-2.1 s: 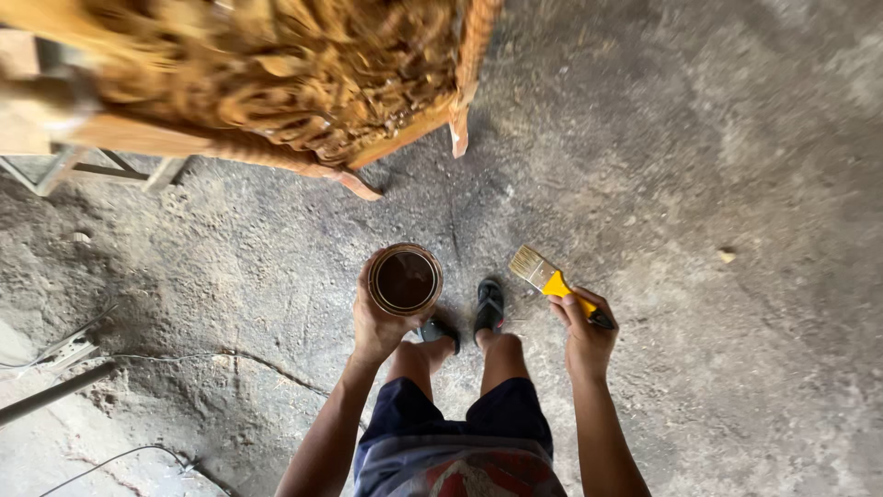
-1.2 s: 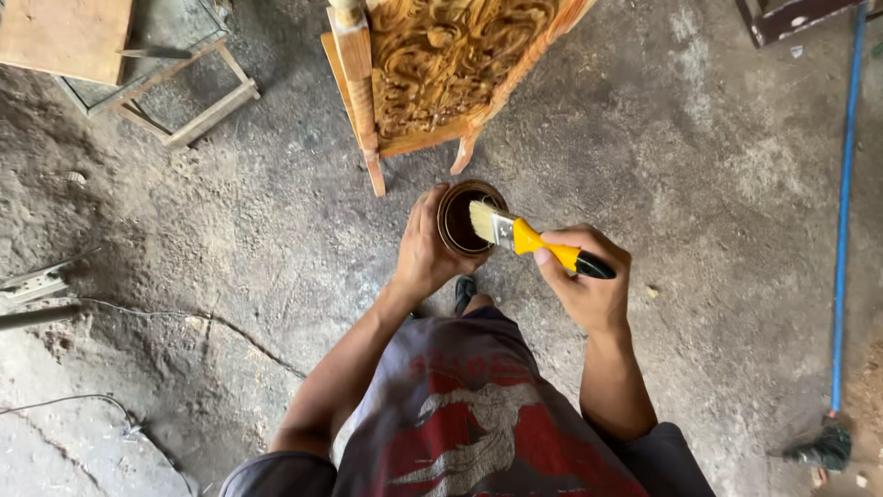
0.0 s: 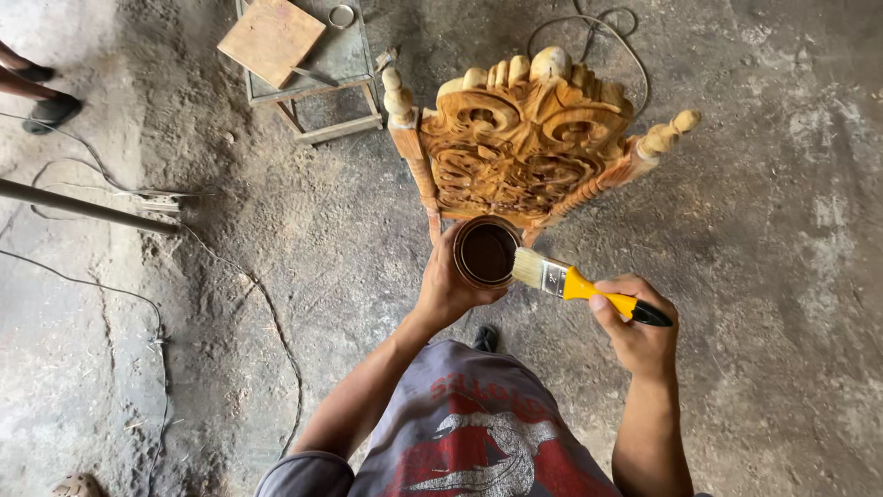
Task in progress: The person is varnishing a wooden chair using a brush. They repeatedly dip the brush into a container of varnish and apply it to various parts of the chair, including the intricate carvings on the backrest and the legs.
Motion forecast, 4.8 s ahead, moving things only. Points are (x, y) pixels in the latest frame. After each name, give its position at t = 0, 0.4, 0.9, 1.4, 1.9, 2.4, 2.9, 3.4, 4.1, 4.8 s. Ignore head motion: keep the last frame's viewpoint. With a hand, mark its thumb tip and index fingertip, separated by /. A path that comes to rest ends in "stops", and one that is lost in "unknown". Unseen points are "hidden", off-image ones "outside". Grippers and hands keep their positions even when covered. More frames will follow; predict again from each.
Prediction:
open varnish can: (487, 253) (460, 238) (412, 225) (389, 232) (379, 229) (374, 226) (369, 226) (381, 228) stops
yellow-handled paintbrush: (582, 287) (664, 182) (553, 59) (460, 79) (457, 115) (437, 131) (410, 133) (438, 105) (432, 130) (438, 96)
left hand: (503, 287)/(466, 222) (474, 277)/(441, 203) (412, 263)/(398, 185) (387, 268)/(380, 193) (380, 268)/(369, 192) (376, 262)/(369, 191) (368, 262)/(366, 191) (379, 265)/(378, 189) stops
right hand: (595, 300)/(603, 288) (689, 203)/(707, 192) (556, 74)/(556, 59) (454, 86)/(463, 80) (448, 119)/(456, 110) (423, 138)/(437, 137) (406, 151)/(411, 144) (424, 115)/(440, 117) (423, 133)/(437, 128) (440, 110)/(446, 95)

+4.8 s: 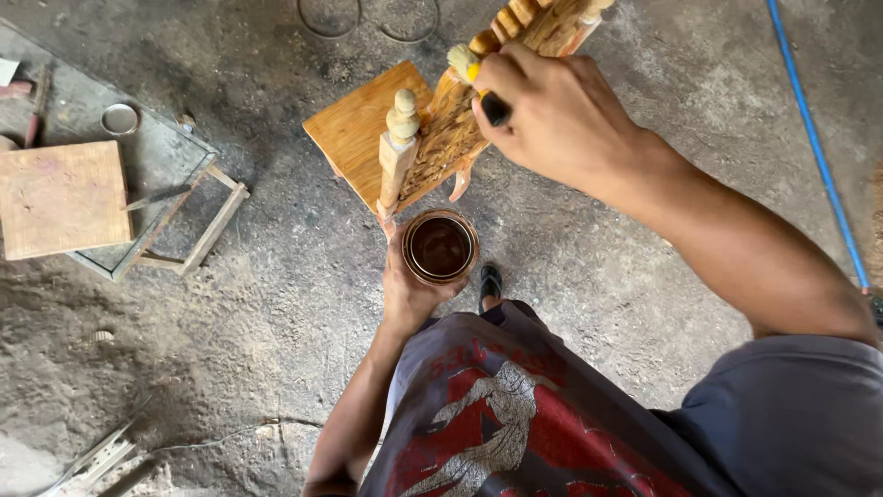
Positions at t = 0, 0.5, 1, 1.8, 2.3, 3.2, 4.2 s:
open varnish can: (440, 247) (442, 244) (461, 221) (505, 189) (513, 179) (524, 173) (572, 139)
yellow-handled paintbrush: (477, 77) outside outside outside outside outside (612, 111)
left hand: (465, 276)/(404, 221) (468, 273)/(408, 216) (489, 251)/(427, 194) (533, 217)/(474, 165) (541, 207)/(484, 152) (554, 202)/(498, 147) (590, 165)/(545, 109)
right hand: (482, 90)/(492, 69) outside outside outside outside outside (612, 124)/(615, 107)

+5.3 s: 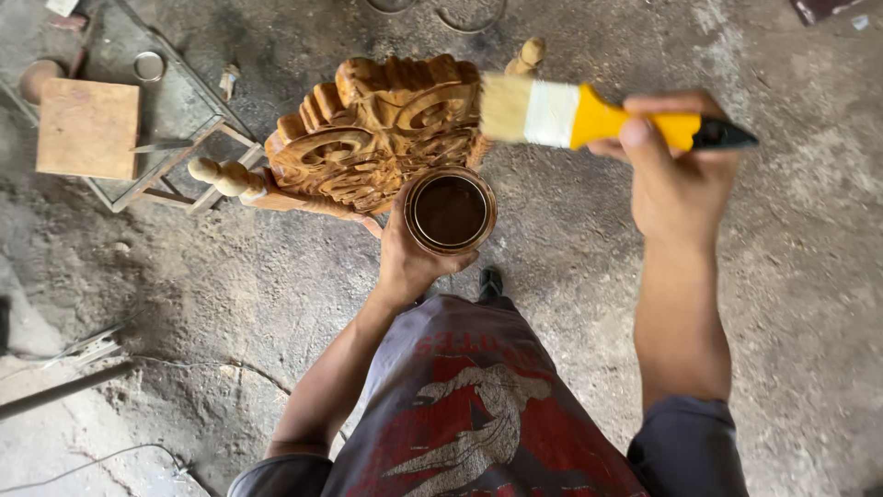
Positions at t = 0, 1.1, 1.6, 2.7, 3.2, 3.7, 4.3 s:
open varnish can: (450, 211) (436, 217) (434, 217) (435, 231) (437, 234) (447, 237) (454, 232)
yellow-handled paintbrush: (604, 119) (552, 86) (549, 105) (517, 126) (635, 71) (577, 64) (568, 119)
left hand: (472, 254)/(421, 178) (469, 250)/(406, 190) (463, 251)/(404, 188) (456, 267)/(403, 197) (460, 271)/(406, 202) (472, 274)/(416, 211) (473, 273)/(427, 198)
right hand: (633, 123)/(636, 109) (571, 94)/(573, 80) (538, 114)/(545, 106) (523, 140)/(530, 127) (661, 79)/(668, 70) (591, 54)/(590, 58) (600, 131)/(601, 120)

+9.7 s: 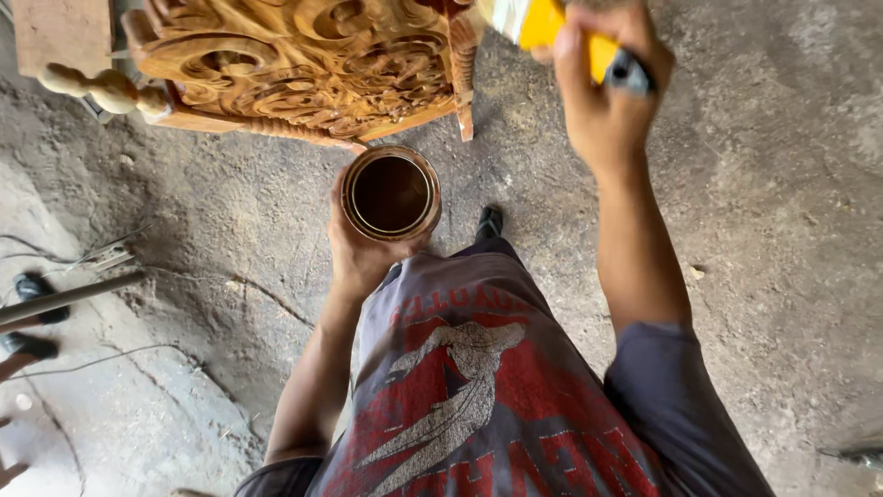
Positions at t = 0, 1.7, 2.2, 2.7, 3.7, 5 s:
open varnish can: (390, 193) (454, 173) (444, 191) (433, 203) (350, 289) (234, 220)
yellow-handled paintbrush: (552, 28) outside outside outside (383, 310) (290, 194)
left hand: (430, 232)/(353, 164) (504, 195)/(416, 161) (493, 212)/(407, 174) (479, 222)/(396, 189) (393, 302)/(307, 290) (281, 237)/(196, 204)
right hand: (586, 45)/(579, 22) outside outside (600, 17)/(602, 5) (397, 315)/(400, 288) (304, 199)/(308, 181)

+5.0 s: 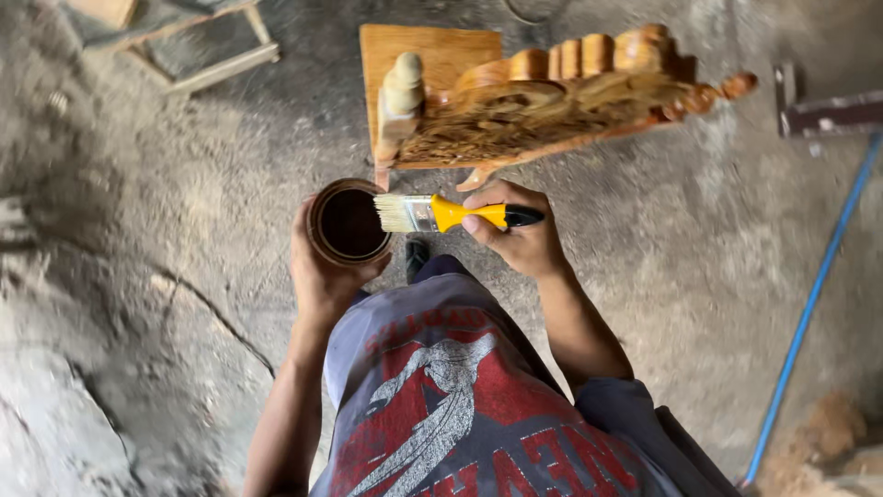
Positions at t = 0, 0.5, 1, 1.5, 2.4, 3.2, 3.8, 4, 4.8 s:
open varnish can: (350, 222) (318, 210) (315, 224) (319, 218) (313, 214) (313, 218) (313, 214) (303, 213) (261, 120)
yellow-handled paintbrush: (453, 214) (474, 225) (521, 128) (411, 169) (383, 192) (411, 163) (458, 165) (377, 183) (518, 224)
left hand: (391, 250)/(317, 197) (340, 255)/(288, 169) (331, 268)/(287, 179) (337, 264)/(287, 177) (334, 261)/(278, 171) (333, 264)/(278, 178) (333, 260)/(278, 171) (321, 260)/(272, 170) (276, 173)/(240, 65)
right hand: (469, 223)/(475, 207) (500, 239)/(504, 229) (523, 152)/(541, 138) (429, 199)/(440, 192) (385, 220)/(389, 212) (411, 179)/(424, 172) (466, 177)/(474, 179) (385, 198)/(401, 200) (541, 244)/(555, 254)

